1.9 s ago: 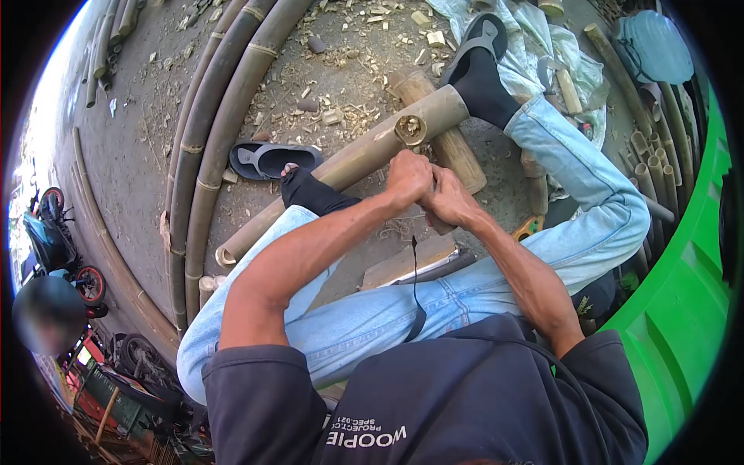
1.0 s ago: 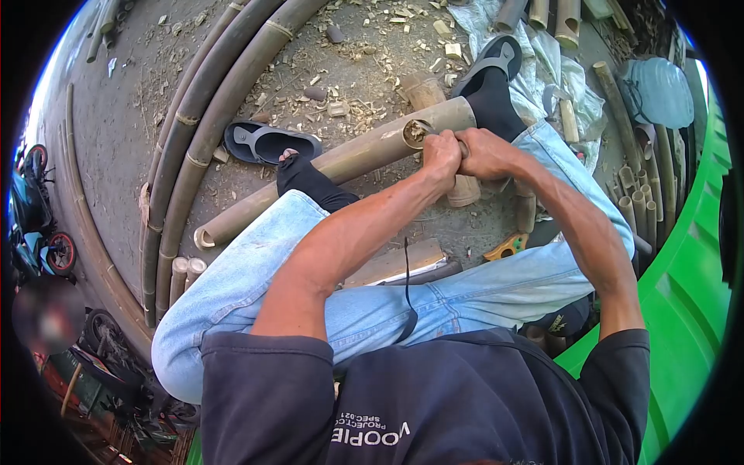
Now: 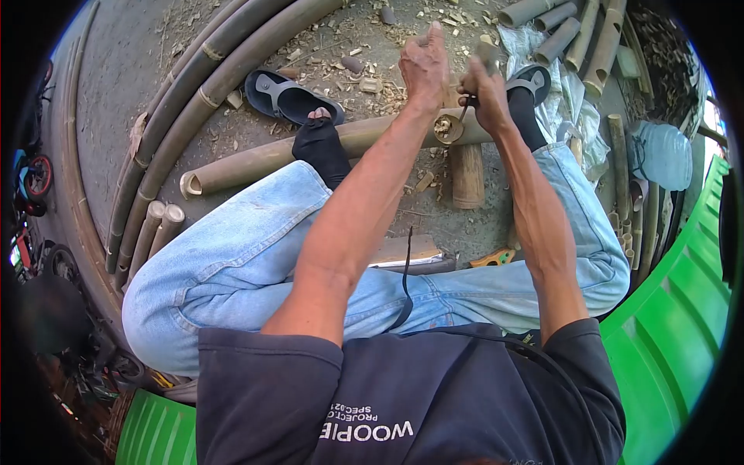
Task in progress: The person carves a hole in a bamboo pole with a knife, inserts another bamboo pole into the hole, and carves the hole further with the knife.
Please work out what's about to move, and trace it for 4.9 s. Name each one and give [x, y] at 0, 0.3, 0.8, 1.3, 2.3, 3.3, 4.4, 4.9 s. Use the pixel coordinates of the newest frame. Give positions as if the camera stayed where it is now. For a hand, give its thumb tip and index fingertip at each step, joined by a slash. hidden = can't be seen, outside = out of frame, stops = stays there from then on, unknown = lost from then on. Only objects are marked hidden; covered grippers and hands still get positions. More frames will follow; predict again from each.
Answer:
curved knife with wooden handle: [474, 84] [387, 84] [471, 75] [393, 78] [476, 86] [500, 110] [460, 81] [399, 101]
left hand: [436, 28]/[430, 48] [384, 58]/[364, 70] [492, 54]/[474, 40] [407, 55]/[388, 58] [501, 58]/[484, 41] [533, 112]/[528, 91] [488, 54]/[470, 41] [390, 74]/[382, 79]
right hand: [471, 63]/[465, 72] [381, 92]/[394, 92] [455, 62]/[459, 71] [400, 79]/[408, 84] [457, 63]/[460, 72] [494, 94]/[495, 94] [452, 60]/[448, 66] [396, 114]/[401, 112]

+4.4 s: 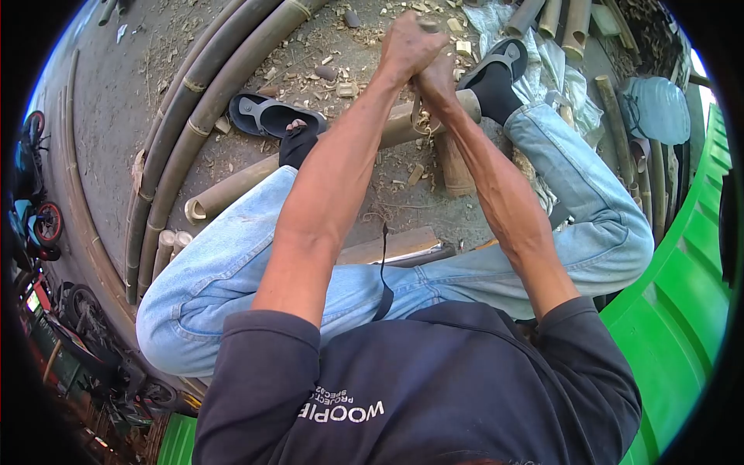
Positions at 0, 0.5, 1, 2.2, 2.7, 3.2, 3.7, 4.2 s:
curved knife with wooden handle: [422, 70] [367, 101] [461, 75] [488, 96] [457, 171] [452, 166] [466, 151] [464, 144]
left hand: [442, 37]/[425, 29] [352, 77]/[347, 83] [485, 64]/[476, 54] [395, 150]/[382, 115] [423, 137]/[397, 107] [440, 132]/[398, 109] [440, 128]/[399, 111] [429, 128]/[397, 108]
right hand: [409, 51]/[407, 58] [366, 114]/[372, 111] [444, 67]/[449, 68] [496, 111]/[487, 62] [457, 169]/[465, 141] [450, 164]/[447, 139] [463, 148]/[451, 126] [467, 149]/[447, 126]

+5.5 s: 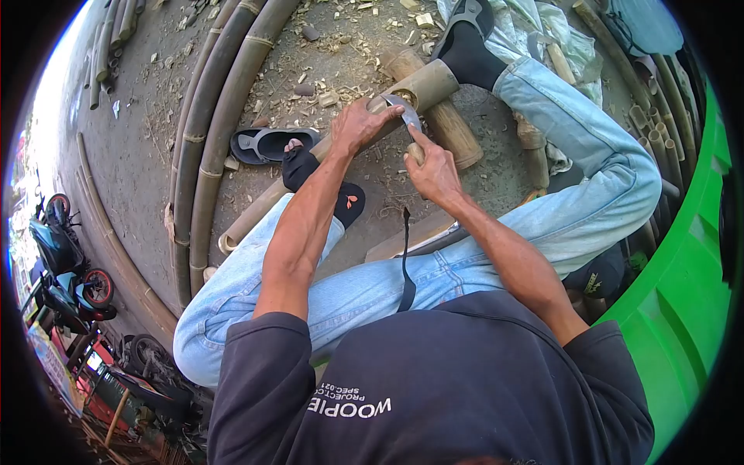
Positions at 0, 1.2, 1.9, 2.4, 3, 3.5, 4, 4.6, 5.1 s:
curved knife with wooden handle: [415, 139] [426, 174] [442, 152] [464, 147] [468, 120] [461, 104] [462, 110] stops
left hand: [404, 112]/[375, 112] [407, 134]/[382, 106] [424, 138]/[382, 99] [439, 123]/[383, 90] [436, 116]/[382, 92] [430, 113]/[378, 90] [423, 128]/[414, 97] [478, 124]/[471, 103] [478, 125]/[469, 116]
right hand: [408, 156]/[414, 125] [423, 168]/[418, 156] [445, 161]/[446, 138] [463, 142]/[456, 132] [457, 117]/[454, 121] [447, 109]/[451, 105] [447, 111]/[461, 114] [469, 101]/[471, 116] [476, 47]/[476, 56]

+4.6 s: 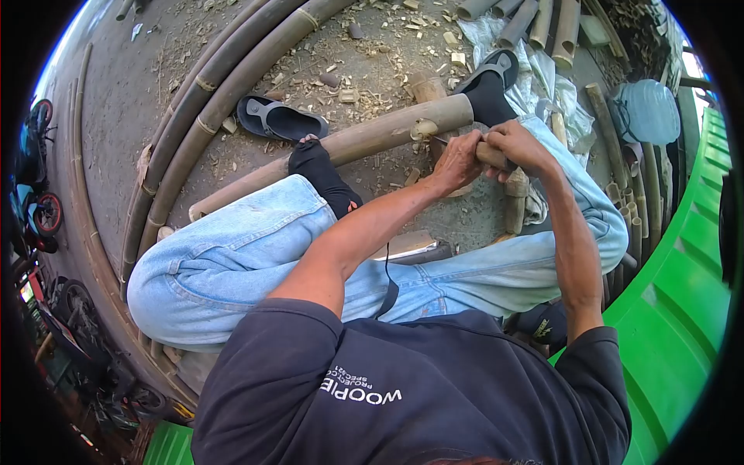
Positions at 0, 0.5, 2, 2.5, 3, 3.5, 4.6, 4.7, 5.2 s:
curved knife with wooden handle: [479, 150] [478, 147] [587, 170] [586, 189] [567, 181] [545, 157] [460, 130] [459, 129] [448, 165]
bamboo pole with carved hole: [332, 149] [332, 149] [332, 149] [334, 144] [343, 139] [345, 140] [345, 150] stops
left hand: [485, 159]/[486, 139] [486, 160]/[481, 150] [420, 88]/[403, 63] [384, 143]/[381, 113] [398, 147]/[391, 114] [399, 147]/[392, 110] [454, 116]/[462, 124] [450, 112]/[458, 119] [454, 160]/[446, 162]
right hand: [490, 136]/[485, 149] [515, 94]/[508, 101] [596, 194]/[576, 175] [567, 193]/[571, 185] [555, 190]/[562, 177] [525, 162]/[528, 161] [478, 151]/[480, 133] [476, 148]/[478, 131] [437, 182]/[441, 176]

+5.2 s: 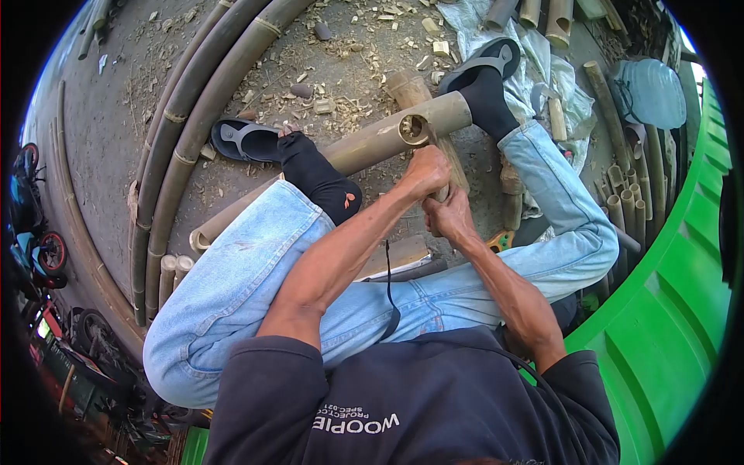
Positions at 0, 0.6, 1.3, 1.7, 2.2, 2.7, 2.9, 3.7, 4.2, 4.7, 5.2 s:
curved knife with wooden handle: [437, 177] [457, 144] [442, 167] [421, 171] [411, 187] [443, 167] [453, 136] [426, 83] [381, 80] [440, 85] [460, 101]
left hand: [444, 169]/[436, 170] [457, 130]/[461, 142] [440, 155]/[441, 166] [429, 146]/[420, 161] [414, 171]/[410, 172] [446, 155]/[441, 165] [447, 126]/[453, 134] [388, 47]/[379, 61] [369, 46]/[356, 49] [466, 52]/[448, 38] [497, 84]/[487, 64]
right hand: [426, 200]/[431, 191] [476, 173]/[474, 161] [456, 193]/[450, 169] [415, 178]/[414, 181] [402, 197]/[406, 189] [440, 178]/[444, 163] [457, 153]/[454, 135] [425, 53]/[417, 62] [357, 83]/[363, 77] [420, 67]/[428, 74] [450, 75]/[461, 74]

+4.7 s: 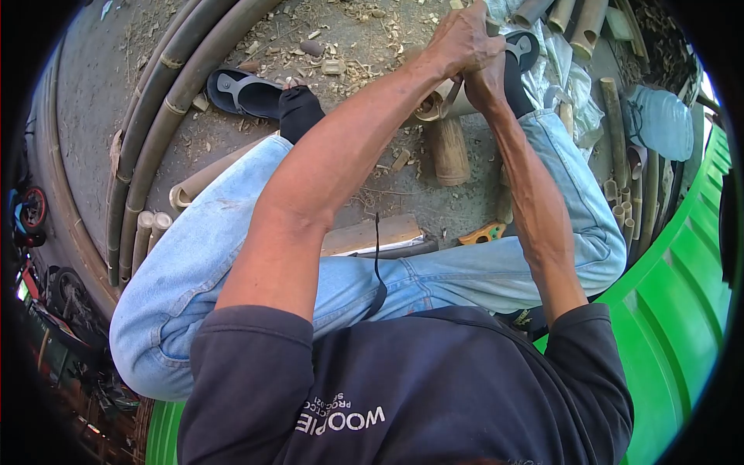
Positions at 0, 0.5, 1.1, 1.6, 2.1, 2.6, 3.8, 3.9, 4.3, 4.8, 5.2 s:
curved knife with wooden handle: [467, 64] [483, 84] [404, 59] [371, 75] [476, 74] [392, 62] [512, 78] [522, 85] [419, 165] [472, 123] [433, 160]
left hand: [501, 37]/[484, 21] [524, 76]/[516, 55] [418, 22]/[391, 14] [361, 44]/[340, 48] [507, 58]/[502, 42] [391, 29]/[358, 34] [426, 118]/[422, 104] [420, 99]/[412, 92] [445, 130]/[423, 147] [463, 104]/[467, 109] [440, 133]/[429, 142]
right hand: [451, 42]/[457, 50] [479, 57]/[488, 58] [378, 51]/[382, 44] [363, 88]/[367, 78] [458, 51]/[469, 55] [366, 52]/[364, 45] [504, 96]/[512, 72] [493, 111]/[514, 91] [397, 174]/[405, 169] [487, 146]/[486, 126] [424, 176]/[424, 163]

